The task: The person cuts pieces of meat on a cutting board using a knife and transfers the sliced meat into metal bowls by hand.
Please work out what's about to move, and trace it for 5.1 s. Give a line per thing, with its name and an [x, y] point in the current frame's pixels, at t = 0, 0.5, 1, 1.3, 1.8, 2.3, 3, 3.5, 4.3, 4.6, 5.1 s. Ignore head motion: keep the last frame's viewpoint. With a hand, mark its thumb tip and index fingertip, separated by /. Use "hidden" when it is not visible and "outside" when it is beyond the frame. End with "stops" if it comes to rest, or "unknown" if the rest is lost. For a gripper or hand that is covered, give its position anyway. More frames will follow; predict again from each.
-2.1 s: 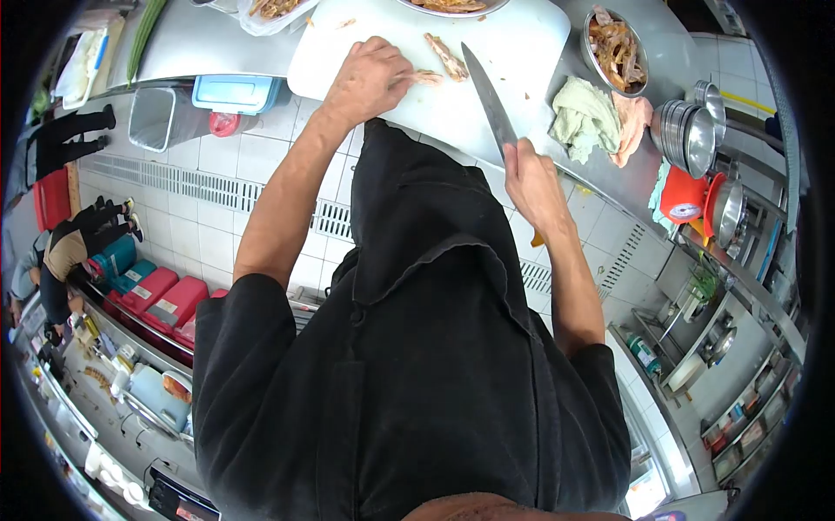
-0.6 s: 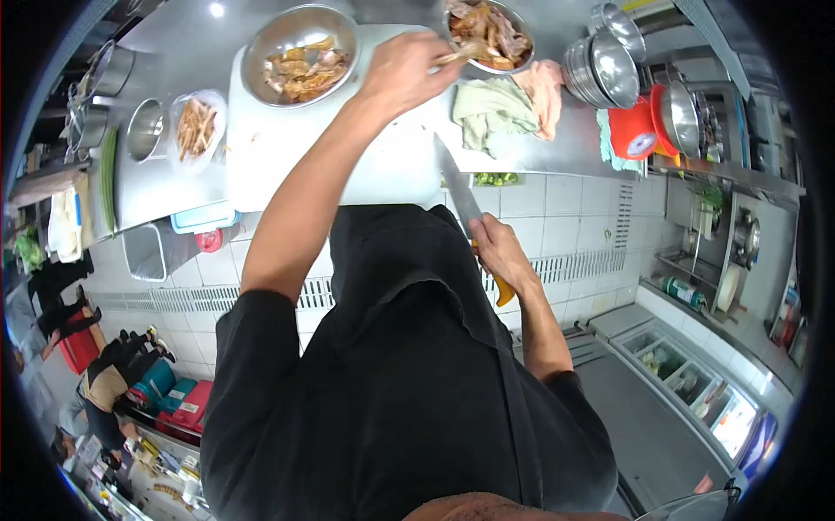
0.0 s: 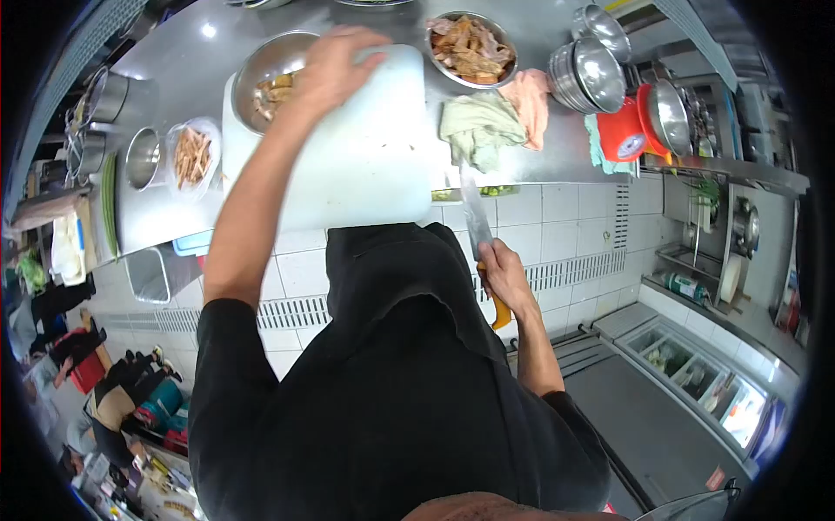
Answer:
knife with yellow handle: [480, 237] [512, 260] [512, 229] [473, 212] [405, 184] [408, 197] [487, 143] [535, 209] [500, 203] [471, 198] [424, 201]
browned wing piece: hidden hidden hidden [387, 129] [367, 151] [345, 152] hidden hidden hidden hidden hidden
pinkish chunk of meat: hidden hidden hidden hidden hidden hidden hidden hidden hidden [358, 106] [374, 154]
left hand: [379, 54]/[381, 40] [463, 62]/[466, 54] [473, 62]/[472, 50] [384, 141]/[379, 124] [352, 168]/[351, 161] [338, 161]/[335, 146] [464, 79]/[466, 55] [281, 88]/[288, 76] [278, 81]/[284, 69] [342, 116]/[345, 87] [369, 165]/[369, 149]
right hand: [483, 244]/[485, 262] [509, 268]/[504, 286] [510, 238]/[505, 257] [477, 227]/[482, 237] [423, 208]/[425, 205] [420, 211]/[427, 211] [488, 147]/[483, 148] [536, 214]/[534, 231] [501, 209]/[502, 227] [474, 207]/[475, 225] [429, 208]/[433, 227]

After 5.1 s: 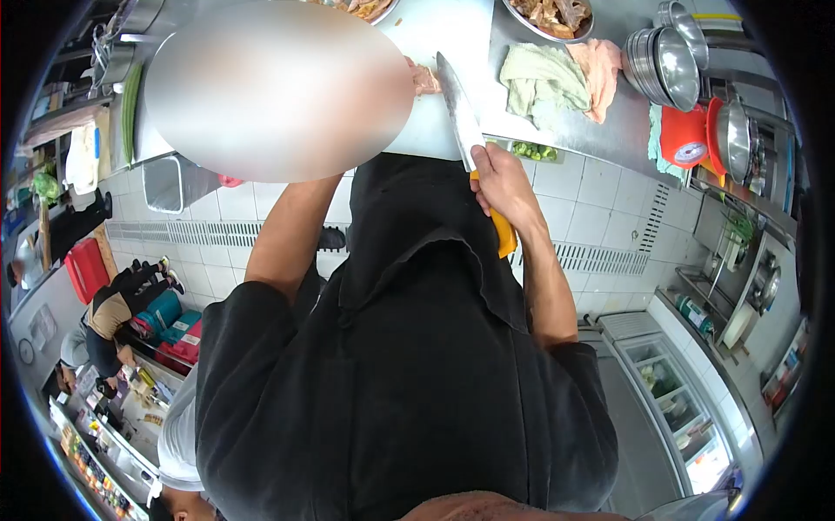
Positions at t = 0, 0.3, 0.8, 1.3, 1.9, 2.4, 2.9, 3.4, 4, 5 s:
knife with yellow handle: [471, 141] [467, 145] [455, 131] [449, 129] [484, 129] [488, 136] [604, 67] [589, 101] [495, 133] [453, 126]
pinkish chunk of meat: [424, 79] [422, 79] [419, 79] [422, 80] [427, 79] [460, 69] hidden hidden hidden hidden
piece of meat with golden skin: hidden hidden hidden hidden hidden hidden hidden [337, 11] [404, 46] [430, 97]
left hand: [417, 90]/[420, 73] [417, 91]/[421, 76] [416, 89]/[421, 82] [415, 90]/[419, 82] [416, 94]/[412, 68] [467, 80]/[468, 54] outside [336, 8]/[336, 1] [408, 59]/[403, 47] [424, 86]/[425, 83]
right hand: [475, 149]/[474, 170] [469, 152]/[472, 173] [457, 134]/[458, 152] [449, 130]/[454, 148] [491, 150]/[496, 156] [497, 148]/[493, 158] [602, 74]/[604, 87] [589, 112]/[585, 125] [505, 147]/[503, 163] [462, 151]/[466, 149]

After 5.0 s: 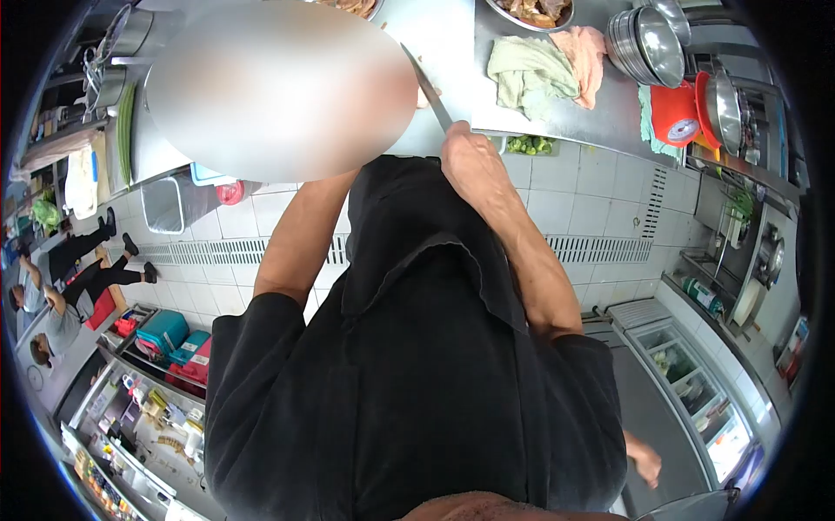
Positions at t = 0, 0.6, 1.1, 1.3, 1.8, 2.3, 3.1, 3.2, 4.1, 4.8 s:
knife with yellow handle: [445, 122] [495, 116] [482, 98] [478, 95] [513, 99] [485, 164] [437, 132] [433, 122] [468, 114] [573, 52]
piece of meat with golden skin: [420, 96] [434, 46] [445, 55] [447, 57] [413, 89] [413, 89] [417, 83] [416, 81] [461, 56] hidden
left hand: [413, 85]/[415, 82] [429, 50]/[432, 39] [439, 42]/[439, 41] [432, 43]/[437, 40] [431, 59]/[428, 52] [208, 66]/[201, 48] [403, 93]/[413, 86] [398, 88]/[405, 82] [452, 59]/[461, 46] [366, 8]/[362, 3]
right hand: [456, 146]/[460, 144] [498, 126]/[504, 139] [493, 117]/[496, 116] [488, 112]/[491, 114] [515, 110]/[514, 124] [484, 173]/[487, 185] [443, 160]/[447, 160] [438, 148]/[443, 143] [470, 123]/[468, 140] [574, 62]/[574, 80]

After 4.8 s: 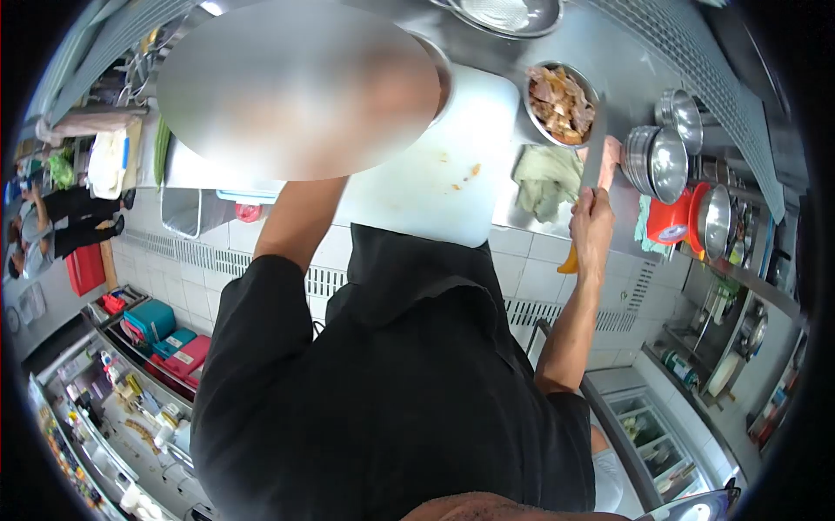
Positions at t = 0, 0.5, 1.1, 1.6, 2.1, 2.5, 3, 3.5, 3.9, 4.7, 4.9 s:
knife with yellow handle: [590, 178] [509, 234] [461, 242] [449, 241] [456, 243] [481, 249] [490, 235] [586, 165] [436, 178] [555, 295] [561, 293]
browned piece of meat: hidden [442, 158] [445, 200] [445, 207] [443, 209] [451, 203] [513, 144] [576, 84] hidden hidden hidden
thin bone strip: hidden hidden hidden hidden hidden hidden hidden [523, 141] [523, 141] [407, 132] [379, 132]
left hand: [426, 101]/[422, 91] [427, 168]/[444, 141] [425, 203]/[434, 189] [433, 195]/[436, 192] [435, 194]/[440, 194] [435, 205]/[437, 187] [483, 184]/[487, 162] [583, 88]/[584, 78] [376, 121]/[361, 92] [514, 164]/[525, 153] [522, 146]/[521, 141]
right hand: [588, 189]/[584, 202] [509, 248]/[506, 257] [460, 253]/[468, 259] [446, 261]/[451, 259] [458, 264]/[463, 261] [482, 254]/[477, 270] [495, 239]/[488, 255] [587, 164]/[581, 178] [442, 190]/[461, 197] [552, 300]/[541, 310] [560, 300]/[550, 311]

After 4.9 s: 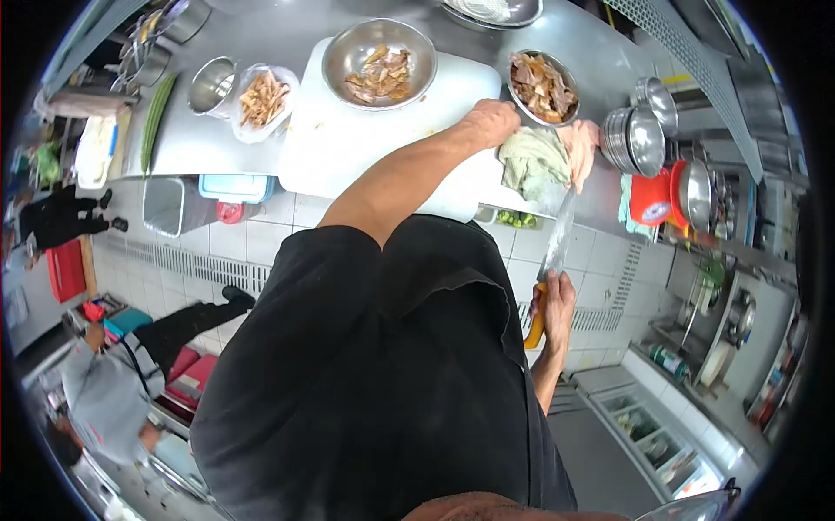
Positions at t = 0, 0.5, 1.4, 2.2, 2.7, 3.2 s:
knife with yellow handle: [553, 263] [497, 186] [487, 179] [431, 202] [424, 201] [485, 202]
thin bone strip: [371, 104] [288, 108] hidden hidden hidden hidden
left hand: [506, 125]/[504, 122] [304, 107]/[301, 92] [385, 50]/[384, 42] [380, 166]/[383, 160] [380, 168]/[381, 162] [385, 175]/[384, 164]
right hand: [553, 269]/[544, 283] [501, 200]/[505, 201] [482, 199]/[495, 193] [445, 221]/[450, 219] [436, 216]/[440, 213] [489, 208]/[494, 218]

